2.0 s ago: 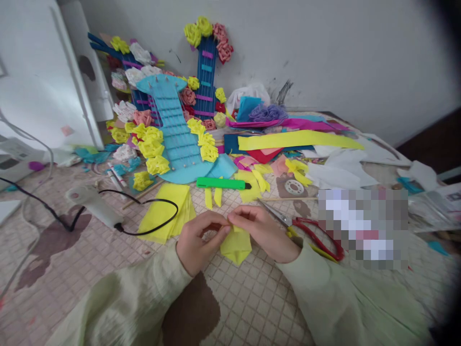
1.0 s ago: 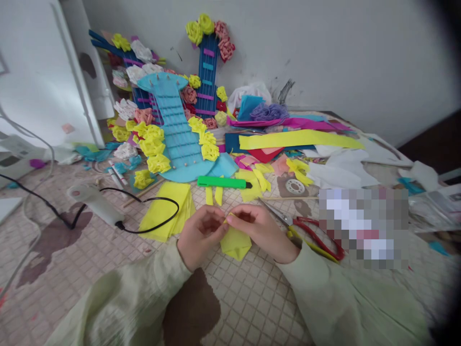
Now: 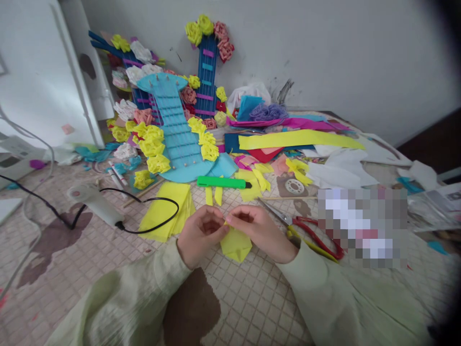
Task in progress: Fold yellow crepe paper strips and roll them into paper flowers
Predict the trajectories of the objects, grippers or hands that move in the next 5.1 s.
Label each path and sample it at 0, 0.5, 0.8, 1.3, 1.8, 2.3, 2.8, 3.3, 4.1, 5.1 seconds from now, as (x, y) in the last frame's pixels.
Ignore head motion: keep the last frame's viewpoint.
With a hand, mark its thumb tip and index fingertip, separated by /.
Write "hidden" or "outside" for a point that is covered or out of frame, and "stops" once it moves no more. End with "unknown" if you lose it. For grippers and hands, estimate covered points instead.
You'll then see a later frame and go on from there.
folded yellow crepe paper petal: (236, 243) (234, 242) (234, 241) (237, 237) (235, 236) (232, 244) (232, 240) (231, 241) (228, 227) (233, 229)
left hand: (231, 228)/(223, 220) (231, 227)/(222, 219) (230, 224)/(222, 217) (226, 222)/(223, 218) (227, 223)/(228, 225) (230, 225)/(229, 228) (228, 222)/(230, 228) (229, 223)/(230, 224) (229, 241)/(230, 222) (223, 241)/(225, 244)
right hand: (229, 219)/(226, 224) (228, 219)/(223, 223) (228, 219)/(226, 223) (231, 214)/(230, 219) (233, 210)/(232, 217) (229, 217)/(226, 222) (228, 216)/(228, 222) (232, 210)/(229, 215) (246, 232)/(238, 231) (247, 239)/(242, 239)

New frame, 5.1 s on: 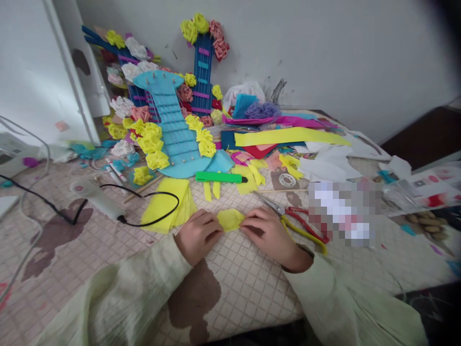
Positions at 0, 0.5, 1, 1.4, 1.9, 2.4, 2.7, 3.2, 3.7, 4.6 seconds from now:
folded yellow crepe paper petal: (230, 219) (230, 220) (230, 219) (230, 220) (229, 220) (229, 219) (231, 220) (229, 221) (228, 225) (224, 226)
left hand: (222, 231)/(224, 234) (222, 231)/(221, 234) (222, 227)/(218, 233) (221, 225)/(215, 233) (219, 226)/(215, 233) (219, 227)/(214, 230) (218, 226)/(215, 230) (217, 229)/(214, 229) (219, 226)/(216, 219) (219, 219)/(226, 214)
right hand: (243, 228)/(239, 228) (242, 229)/(241, 228) (242, 225)/(245, 230) (243, 225)/(245, 230) (242, 225)/(246, 230) (242, 233)/(229, 236) (248, 230)/(240, 235) (247, 222)/(238, 214) (222, 213)/(224, 215) (243, 220)/(231, 220)

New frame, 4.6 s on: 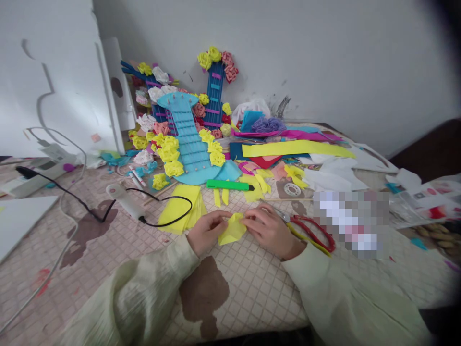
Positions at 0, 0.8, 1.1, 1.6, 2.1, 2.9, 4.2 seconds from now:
left hand: (229, 222)/(235, 218) (229, 234)/(228, 233) (230, 237)/(229, 238) (228, 233)/(226, 237) (227, 232)/(224, 237) (226, 232)/(221, 233) (235, 236)/(235, 231)
right hand: (250, 224)/(240, 224) (253, 231)/(249, 233) (251, 233)/(248, 236) (249, 232)/(249, 236) (246, 229)/(250, 234) (245, 234)/(236, 237) (244, 235)/(241, 233)

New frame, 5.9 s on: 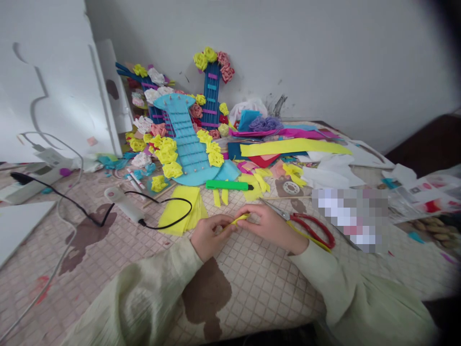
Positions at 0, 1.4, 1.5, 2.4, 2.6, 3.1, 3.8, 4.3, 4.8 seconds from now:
folded yellow crepe paper petal: (238, 220) (228, 245) (227, 242) (223, 213) (224, 215) (228, 215) (230, 227) (232, 214) (228, 214)
folded yellow crepe paper petal: (225, 197) (222, 193) (223, 193) (236, 205) (236, 211) (232, 219) (232, 221) (234, 211) (229, 211)
left hand: (236, 226)/(237, 225) (229, 234)/(238, 235) (228, 230)/(235, 235) (220, 213)/(225, 205) (222, 215)/(224, 205) (227, 221)/(227, 206) (225, 224)/(230, 205) (233, 225)/(233, 218) (228, 222)/(229, 219)
right hand: (240, 221)/(236, 220) (219, 204)/(218, 204) (221, 204)/(221, 207) (237, 198)/(235, 201) (236, 204)/(235, 209) (232, 213)/(230, 215) (231, 219)/(229, 223) (235, 207)/(234, 214) (238, 208)/(230, 201)

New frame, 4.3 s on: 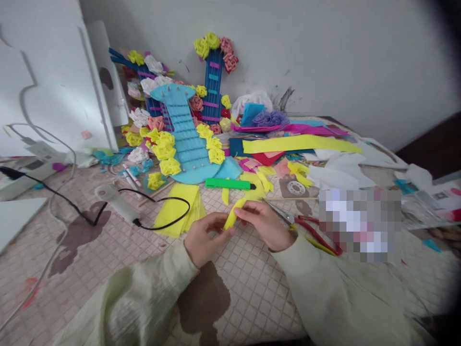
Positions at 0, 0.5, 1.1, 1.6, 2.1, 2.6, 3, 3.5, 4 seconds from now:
folded yellow crepe paper petal: (233, 217) (228, 216) (230, 217) (233, 221) (226, 206) (229, 191) (229, 195) stops
folded yellow crepe paper petal: (235, 213) (229, 213) (231, 214) (235, 219) (227, 202) (231, 187) (230, 193) stops
green utility knife: (230, 183) (230, 183) (230, 183) (230, 183) (223, 184) (235, 164) (234, 181) (228, 183) (227, 184)
left hand: (233, 229)/(234, 220) (228, 225)/(229, 221) (225, 219)/(229, 217) (230, 231)/(234, 211) (223, 202)/(231, 197) (225, 193)/(233, 189) (226, 193)/(228, 189) (229, 194)/(225, 192) (225, 197)/(220, 200)
right hand: (236, 210)/(235, 217) (239, 211)/(230, 203) (238, 211)/(236, 208) (236, 211)/(233, 202) (237, 190)/(232, 183) (246, 175)/(243, 166) (245, 191)/(243, 184) (238, 195)/(237, 188) (236, 195)/(236, 188)

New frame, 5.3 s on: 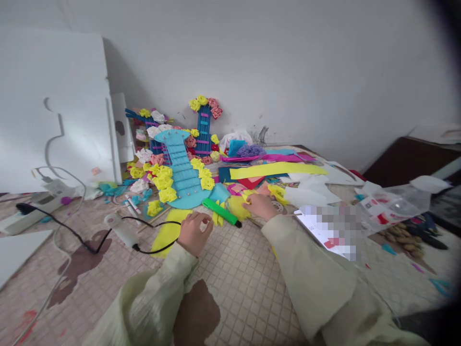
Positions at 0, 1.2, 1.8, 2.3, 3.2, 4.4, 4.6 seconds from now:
yellow crepe paper rectangle: (238, 206) (217, 230) (215, 227) (216, 226) (221, 246) (227, 244) (227, 242)
left hand: (211, 223)/(212, 223) (212, 226)/(205, 221) (213, 229)/(208, 222) (201, 221)/(206, 226) (221, 235)/(219, 239) (231, 247)/(231, 247) (233, 248)/(228, 242)
right hand: (244, 205)/(247, 206) (224, 229)/(222, 217) (230, 223)/(231, 222) (233, 223)/(230, 224) (219, 237)/(217, 236) (227, 224)/(230, 225) (228, 223)/(232, 223)

